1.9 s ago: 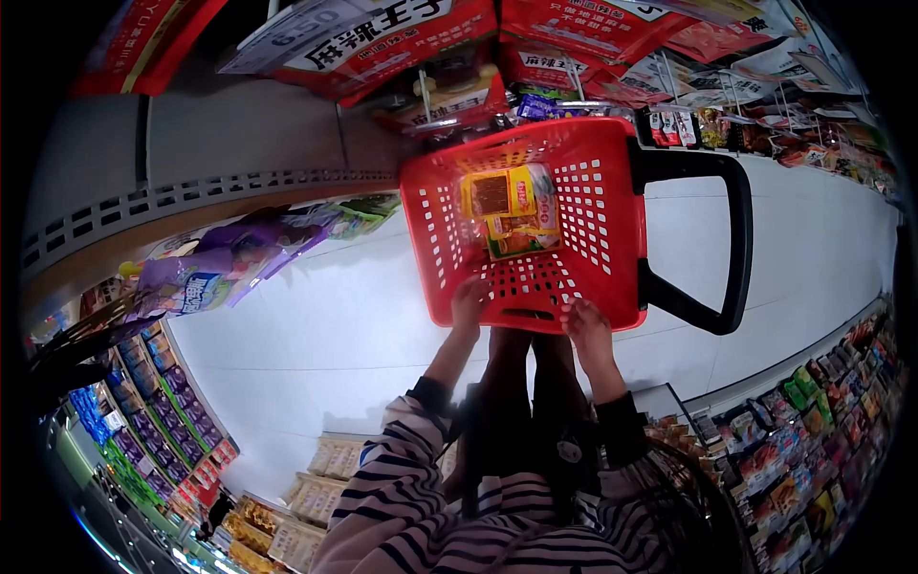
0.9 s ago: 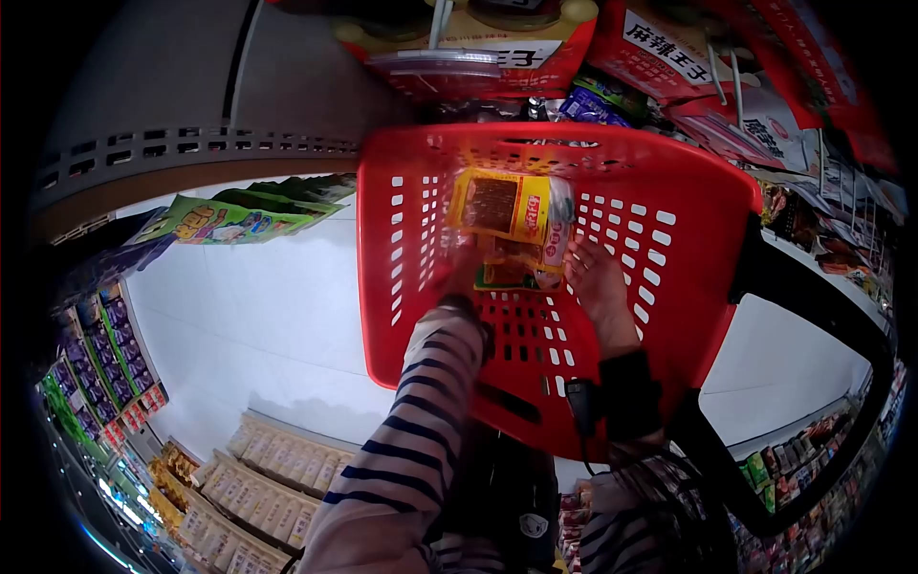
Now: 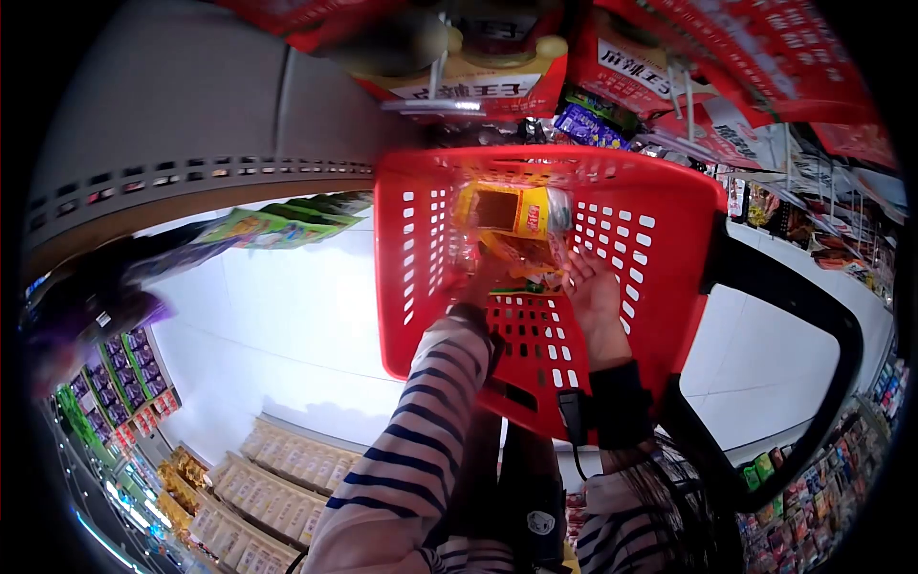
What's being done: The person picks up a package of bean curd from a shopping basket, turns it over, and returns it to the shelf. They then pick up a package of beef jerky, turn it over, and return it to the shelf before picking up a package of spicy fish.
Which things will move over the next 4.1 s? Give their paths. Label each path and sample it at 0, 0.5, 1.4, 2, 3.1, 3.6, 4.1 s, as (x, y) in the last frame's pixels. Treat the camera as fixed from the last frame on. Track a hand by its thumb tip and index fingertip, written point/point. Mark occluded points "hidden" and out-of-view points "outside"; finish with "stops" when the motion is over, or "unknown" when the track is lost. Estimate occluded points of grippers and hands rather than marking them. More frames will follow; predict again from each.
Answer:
yellow bean curd package: (519, 254) (505, 334) hidden hidden hidden hidden hidden
left hand: (504, 264)/(499, 259) (516, 347)/(515, 336) unknown
right hand: (588, 253)/(578, 248) (639, 431)/(625, 414) unknown

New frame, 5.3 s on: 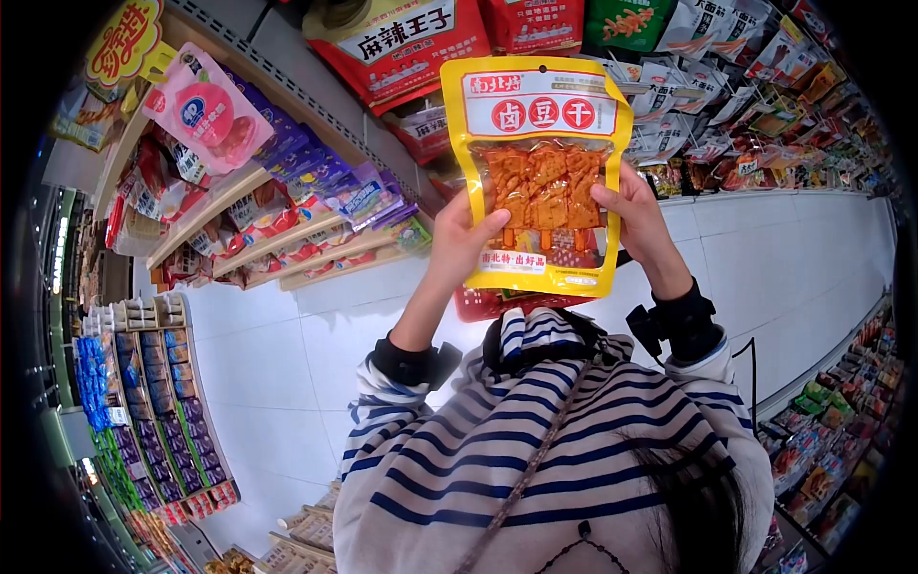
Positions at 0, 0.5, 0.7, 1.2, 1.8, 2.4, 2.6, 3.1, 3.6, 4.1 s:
yellow bean curd package: (539, 181) (533, 189) (529, 198) (551, 225) (666, 248) (802, 299) (817, 300) (847, 257) (857, 250) (880, 269)
left hand: (505, 215)/(494, 181) (498, 219)/(494, 191) (493, 220)/(493, 200) (516, 243)/(516, 222) (633, 255)/(635, 236) (798, 296)/(794, 287) (816, 294)/(813, 287) (847, 247)/(844, 244) (856, 239)/(852, 239) (881, 260)/(878, 259)
right hand: (594, 186)/(585, 156) (583, 198)/(576, 166) (579, 206)/(571, 178) (593, 230)/(587, 213) (704, 267)/(696, 248) (811, 318)/(809, 301) (823, 319)/(822, 303) (853, 276)/(850, 265) (866, 266)/(862, 258) (884, 282)/(881, 274)

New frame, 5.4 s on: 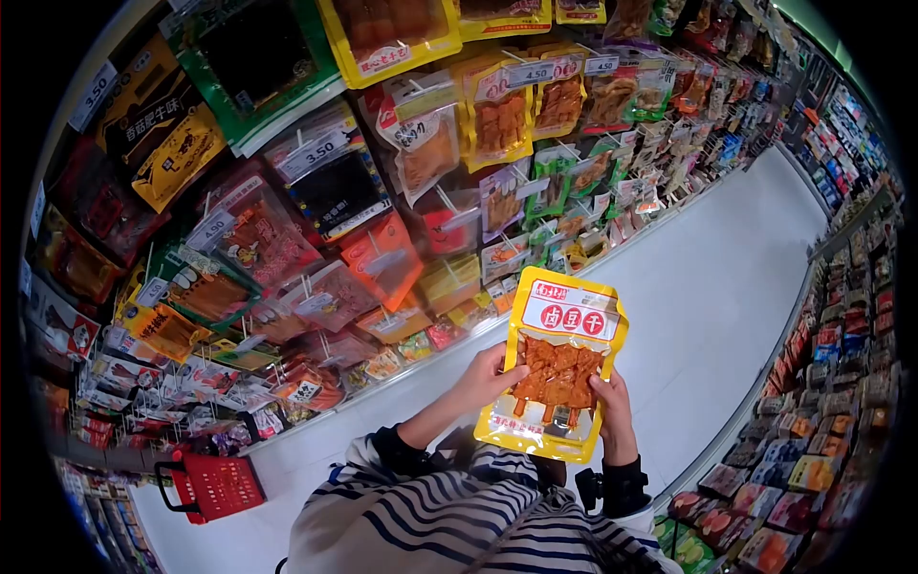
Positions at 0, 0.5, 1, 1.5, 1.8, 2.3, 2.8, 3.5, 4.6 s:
yellow bean curd package: (555, 366) (664, 280) (653, 232) (633, 159) (625, 153) (616, 137) (614, 129) (614, 132) (615, 137)
left hand: (527, 370)/(530, 355) (649, 283)/(645, 273) (636, 242)/(633, 235) (561, 124)/(553, 116) (552, 92)/(537, 86) (503, 84)/(506, 89) (500, 68)/(489, 64) (503, 66)/(490, 62) (514, 54)/(507, 53)
right hand: (592, 377)/(587, 356) (687, 279)/(677, 269) (672, 233)/(659, 224) (655, 157)/(646, 152) (645, 150)/(637, 145) (635, 131)/(627, 129) (629, 123)/(621, 120) (630, 125)/(622, 121) (634, 132)/(626, 128)

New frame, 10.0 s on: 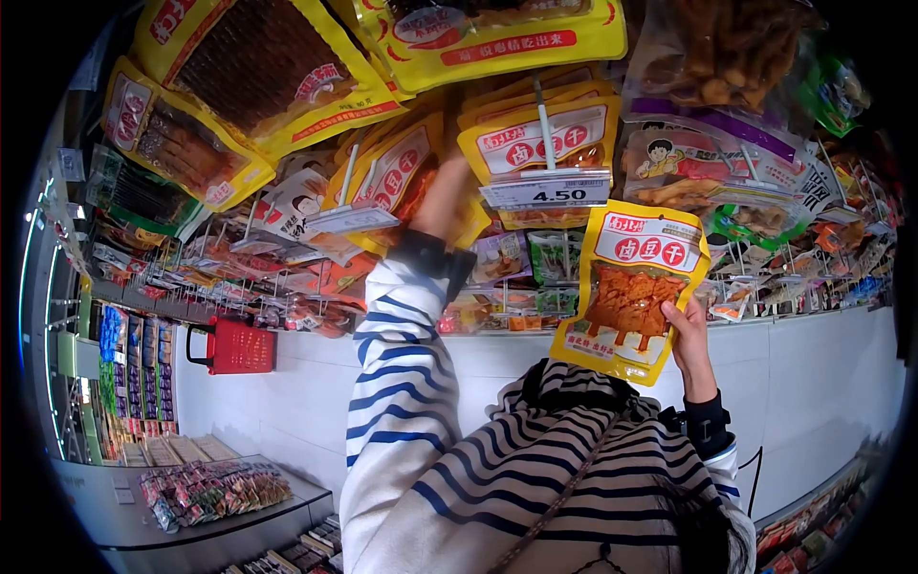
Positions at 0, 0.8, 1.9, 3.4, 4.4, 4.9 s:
left hand: (484, 185)/(481, 170) (518, 168)/(505, 148) (498, 143)/(509, 138) (496, 157)/(491, 153) (466, 166)/(461, 148) (477, 173)/(465, 148)

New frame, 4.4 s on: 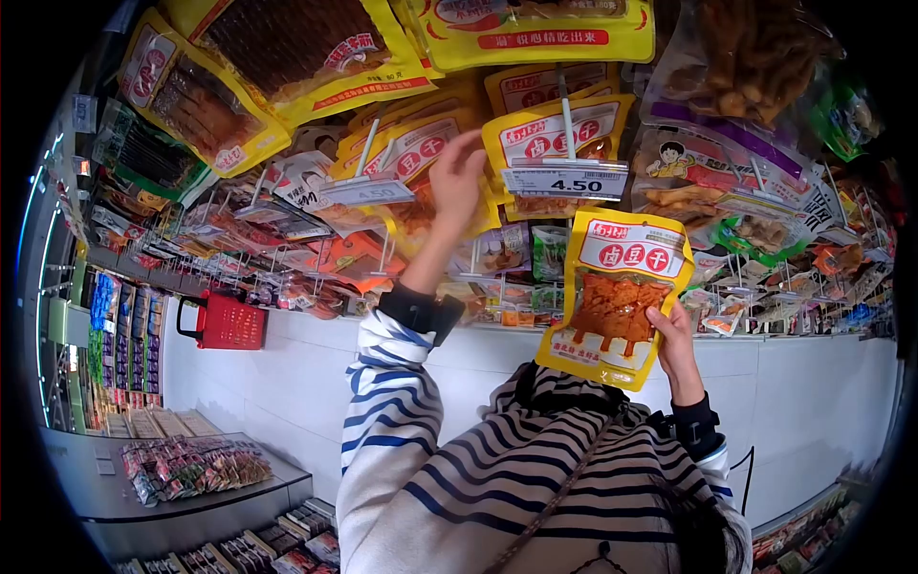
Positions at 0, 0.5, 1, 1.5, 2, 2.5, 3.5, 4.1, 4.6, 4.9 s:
yellow bean curd package: (617, 298) (617, 300) (618, 299) (620, 300) (621, 301) (621, 300) (618, 295) (566, 289) (544, 286) (553, 265)
yellow bean curd package: (556, 158) (562, 157) (558, 158) (557, 157) (560, 154) (557, 157) (555, 138) stops
left hand: (482, 152)/(477, 133) (492, 160)/(482, 134) (514, 167)/(514, 145) (503, 143)/(507, 137) (494, 126)/(495, 122) (494, 162)/(483, 146) (487, 179)/(470, 152) (536, 281)/(539, 276) (512, 290)/(513, 283) (525, 268)/(524, 260)
right hand: (650, 311)/(648, 287) (650, 311)/(649, 287) (651, 310)/(650, 288) (653, 313)/(651, 291) (654, 313)/(652, 291) (654, 312)/(652, 288) (651, 307)/(650, 285) (604, 291)/(597, 268) (582, 223)/(583, 196) (587, 200)/(586, 188)

